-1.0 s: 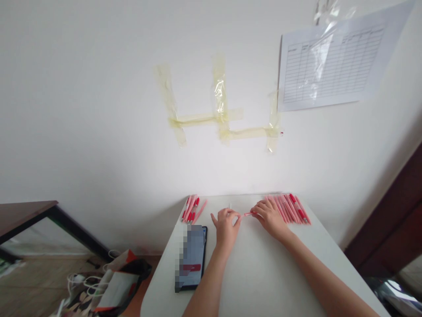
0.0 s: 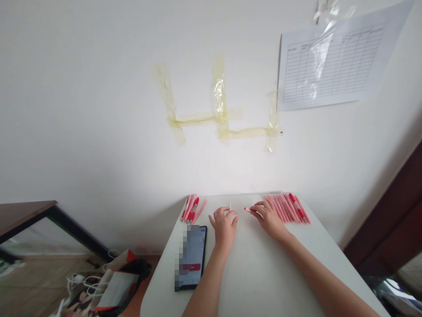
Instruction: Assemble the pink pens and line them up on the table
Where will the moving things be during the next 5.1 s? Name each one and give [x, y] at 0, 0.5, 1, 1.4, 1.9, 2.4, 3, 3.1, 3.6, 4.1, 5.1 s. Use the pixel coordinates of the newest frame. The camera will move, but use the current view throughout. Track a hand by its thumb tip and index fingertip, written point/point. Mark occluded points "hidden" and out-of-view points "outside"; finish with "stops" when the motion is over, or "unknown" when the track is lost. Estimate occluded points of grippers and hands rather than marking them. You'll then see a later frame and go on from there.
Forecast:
pink pen tip with white refill: [230, 207] [230, 209] [229, 211] [232, 211] [239, 210] [239, 210] [239, 213] [239, 214] hidden hidden hidden
left hand: [235, 219]/[237, 213] [233, 220]/[231, 216] [227, 218]/[228, 217] [227, 217]/[229, 217] [231, 216]/[233, 214] [231, 216]/[233, 214] [233, 217]/[235, 215] [234, 217]/[237, 215] [237, 217]/[239, 217] stops

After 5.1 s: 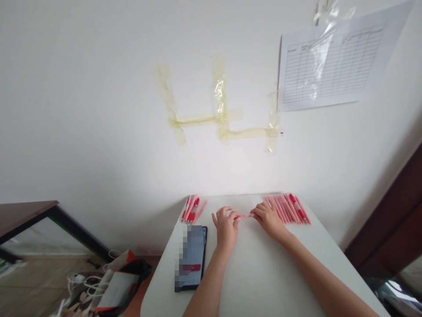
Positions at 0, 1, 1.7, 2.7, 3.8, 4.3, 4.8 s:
pink pen barrel: [247, 216] [247, 216] [247, 216] [247, 215] [248, 214] [262, 209] [267, 215]
left hand: [237, 219]/[240, 218] [236, 218]/[239, 218] [235, 219]/[238, 218] [234, 219]/[237, 220] [235, 220]/[236, 218] [240, 221]/[241, 216] [242, 227]/[244, 221]
right hand: [252, 215]/[250, 215] [252, 216]/[251, 215] [253, 216]/[251, 215] [254, 214]/[253, 214] [254, 214]/[255, 211] [271, 195]/[267, 200] [277, 192]/[274, 200]

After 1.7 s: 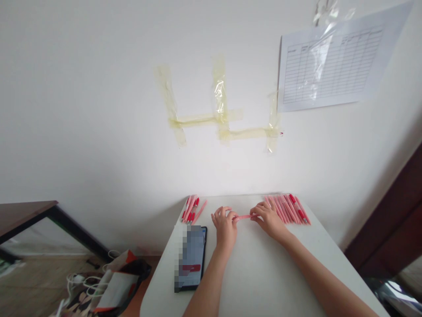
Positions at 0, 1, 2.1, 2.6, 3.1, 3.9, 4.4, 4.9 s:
pink pen barrel: [247, 217] [247, 216] [248, 215] [261, 209] [266, 215] stops
left hand: [235, 219]/[238, 218] [234, 220]/[237, 220] [235, 220]/[236, 218] [240, 222]/[241, 216] [242, 227]/[243, 221] stops
right hand: [253, 216]/[250, 215] [254, 214]/[253, 214] [254, 214]/[255, 211] [271, 196]/[267, 201] [277, 192]/[274, 200] [276, 194]/[277, 202] [276, 193]/[277, 202] [269, 203]/[269, 195]

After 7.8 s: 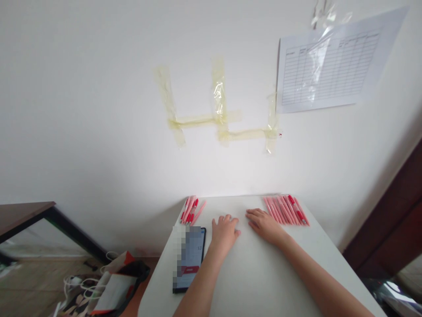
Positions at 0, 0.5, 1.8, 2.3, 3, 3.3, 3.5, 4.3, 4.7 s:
pink pen: [199, 211] [201, 207] [247, 221] [246, 219] [245, 218] stops
red capped pen: [193, 210] [196, 203] [202, 211] stops
left hand: [238, 231]/[238, 221] [202, 212]/[202, 209] [241, 222]/[241, 223] [235, 223]/[237, 222] [232, 223]/[234, 221] [232, 222]/[235, 221] [232, 221]/[234, 219] [231, 218]/[235, 219] [236, 220]/[237, 219]
right hand: [250, 222]/[244, 216] [251, 222]/[245, 216] [251, 220]/[245, 218] [255, 216]/[251, 218] [255, 215]/[251, 216] [256, 214]/[252, 214] [257, 213]/[252, 213] [259, 211]/[253, 211] [259, 210]/[254, 210]

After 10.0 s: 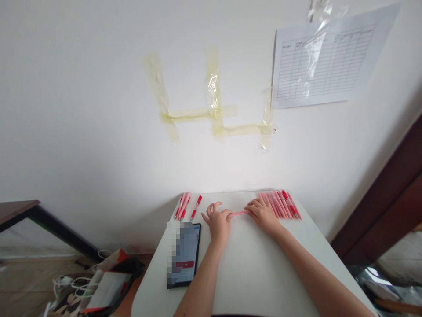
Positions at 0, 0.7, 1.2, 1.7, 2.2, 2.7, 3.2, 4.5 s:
pink pen: [240, 213] [241, 213] [240, 212] [241, 211] [254, 205] [252, 211] [249, 215] [251, 215]
pink pen tip with white refill: hidden hidden hidden hidden [236, 209] [228, 207] stops
left hand: [230, 217]/[232, 215] [230, 217]/[232, 215] [230, 217]/[232, 215] [228, 216]/[232, 215] [227, 214]/[229, 213] [223, 213]/[223, 215] [227, 212]/[225, 218] [229, 211]/[227, 217]
right hand: [248, 212]/[244, 209] [248, 212]/[246, 211] [248, 212]/[245, 212] [250, 211]/[248, 210] [255, 206]/[253, 206] [252, 210]/[250, 211] [251, 214]/[247, 218] [254, 212]/[248, 214]

